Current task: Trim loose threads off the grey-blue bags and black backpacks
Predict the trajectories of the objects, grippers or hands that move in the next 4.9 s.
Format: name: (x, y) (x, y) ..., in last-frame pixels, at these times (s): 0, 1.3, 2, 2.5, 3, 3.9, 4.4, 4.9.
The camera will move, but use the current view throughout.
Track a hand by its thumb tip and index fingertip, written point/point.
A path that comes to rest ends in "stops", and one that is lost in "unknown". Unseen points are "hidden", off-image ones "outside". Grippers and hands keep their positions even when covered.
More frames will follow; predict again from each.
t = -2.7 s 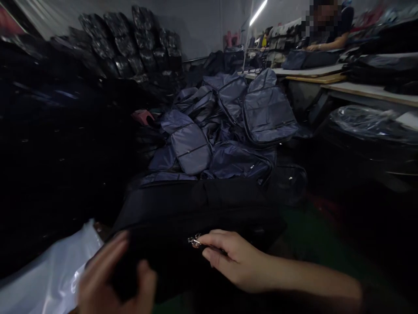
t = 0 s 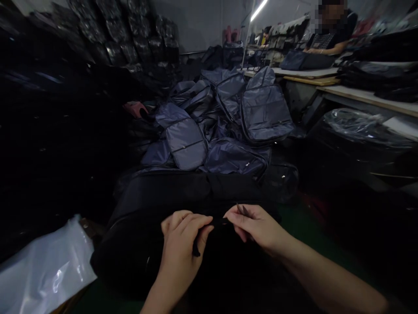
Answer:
black backpack: (196, 242) (196, 259) (227, 232) (257, 206) (212, 221) (205, 218) (211, 219) (226, 216)
small red thread snips: (242, 214) (256, 269) (296, 224) (337, 91) (284, 154) (267, 182) (260, 194) (264, 205)
left hand: (206, 229)/(212, 221) (184, 253)/(184, 249) (231, 162)/(226, 155) (204, 58)/(173, 21) (150, 137)/(143, 129) (155, 133)/(152, 128) (177, 168)/(170, 161) (192, 220)/(194, 212)
right hand: (230, 211)/(227, 221) (262, 268)/(235, 254) (283, 222)/(275, 208) (307, 96)/(309, 103) (267, 165)/(277, 169) (240, 213)/(243, 225) (250, 189)/(250, 203) unknown

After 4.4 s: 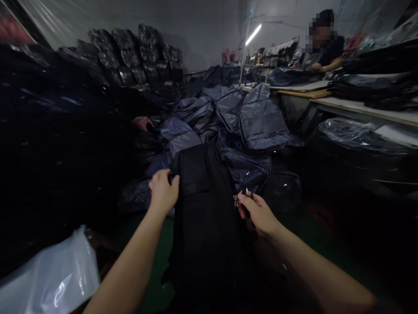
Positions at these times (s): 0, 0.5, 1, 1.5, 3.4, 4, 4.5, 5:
black backpack: (206, 222) (221, 221) (221, 221) (219, 221) (211, 232) (224, 227) (225, 224) (226, 223)
small red thread snips: (247, 199) (254, 209) (259, 217) (260, 198) hidden (264, 205) (257, 206) (257, 209)
left hand: (177, 177)/(171, 171) (189, 225)/(192, 217) (188, 218)/(191, 212) (185, 209)/(187, 203) (181, 203)/(182, 204) (195, 203)/(196, 203) (211, 206)/(212, 202) (222, 214)/(225, 208)

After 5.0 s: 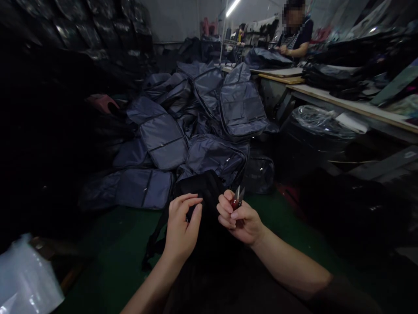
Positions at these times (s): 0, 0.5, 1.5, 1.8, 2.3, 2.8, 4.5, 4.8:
black backpack: (204, 218) (202, 217) (199, 222) (200, 221) (193, 216) (196, 195) (187, 210) (192, 214)
small red thread snips: (237, 200) (248, 195) hidden hidden (222, 201) (242, 168) (252, 170) (253, 156)
left hand: (199, 208)/(202, 202) (168, 204)/(170, 200) (170, 189)/(171, 188) (159, 193)/(163, 198) unknown
right hand: (233, 219)/(233, 201) (246, 207)/(245, 195) (226, 224)/(218, 211) (227, 220)/(220, 209) (212, 205)/(210, 196) (228, 168)/(228, 160) (249, 156)/(249, 178) (252, 142)/(247, 158)

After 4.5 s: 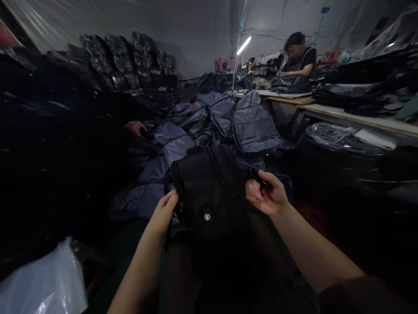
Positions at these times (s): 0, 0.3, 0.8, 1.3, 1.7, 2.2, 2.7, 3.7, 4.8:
black backpack: (212, 214) (214, 219) (201, 220) (215, 235) (227, 227) (228, 229) (220, 226) (217, 222) (231, 239)
small red thread snips: (263, 183) (264, 172) (241, 238) (258, 224) (262, 215) (265, 214) (250, 208) hidden hidden
left hand: (178, 192)/(182, 198) (166, 182)/(165, 201) (157, 174)/(155, 188) (179, 189)/(172, 186) (205, 217)/(204, 222) (204, 211)/(203, 207) unknown
right hand: (259, 173)/(260, 189) (262, 162)/(259, 174) (235, 247)/(239, 248) (250, 220)/(252, 241) (254, 209)/(256, 228) (256, 214)/(252, 205) (244, 216)/(243, 197) (250, 253)/(240, 229) (232, 291)/(229, 293)

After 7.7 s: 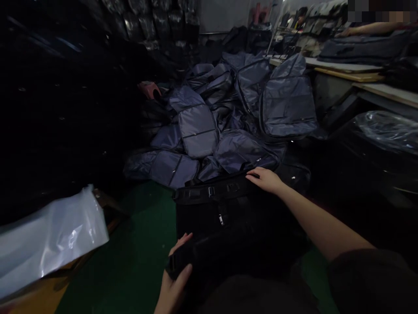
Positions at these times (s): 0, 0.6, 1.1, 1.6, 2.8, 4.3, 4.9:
small red thread snips: (255, 176) (256, 181) (256, 183) (255, 184) (211, 190) (244, 181) (205, 239)
left hand: (190, 262)/(188, 239) (183, 246)/(178, 232) (180, 245)/(177, 231) (175, 245)/(175, 232) (188, 208)/(189, 210) (187, 248)/(192, 236) (191, 244)/(192, 242)
right hand: (248, 178)/(247, 175) (249, 183)/(248, 180) (249, 185)/(248, 181) (249, 186)/(248, 183) (209, 194)/(209, 187) (233, 182)/(234, 178) (208, 245)/(205, 236)

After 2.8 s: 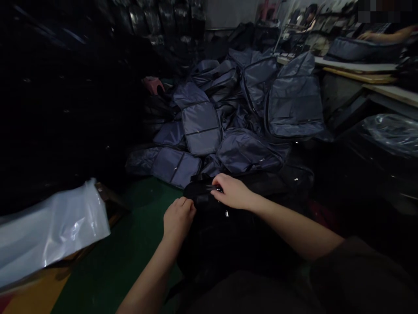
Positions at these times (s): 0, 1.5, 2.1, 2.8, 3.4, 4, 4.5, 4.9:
small red thread snips: (216, 188) (250, 181) (210, 238) (206, 227) (315, 193) (309, 208) (310, 210) (316, 207)
left hand: (192, 205)/(193, 208) (191, 246)/(196, 235) (195, 242)/(196, 240) (160, 231)/(154, 225) (193, 221)/(183, 209) (192, 221)/(183, 211) (270, 230)/(271, 228) (271, 230)/(272, 230)
right hand: (214, 193)/(215, 185) (240, 182)/(241, 177) (213, 244)/(210, 235) (204, 234)/(204, 229) (302, 191)/(302, 187) (300, 205)/(298, 203) (302, 206)/(299, 203) (309, 206)/(309, 200)

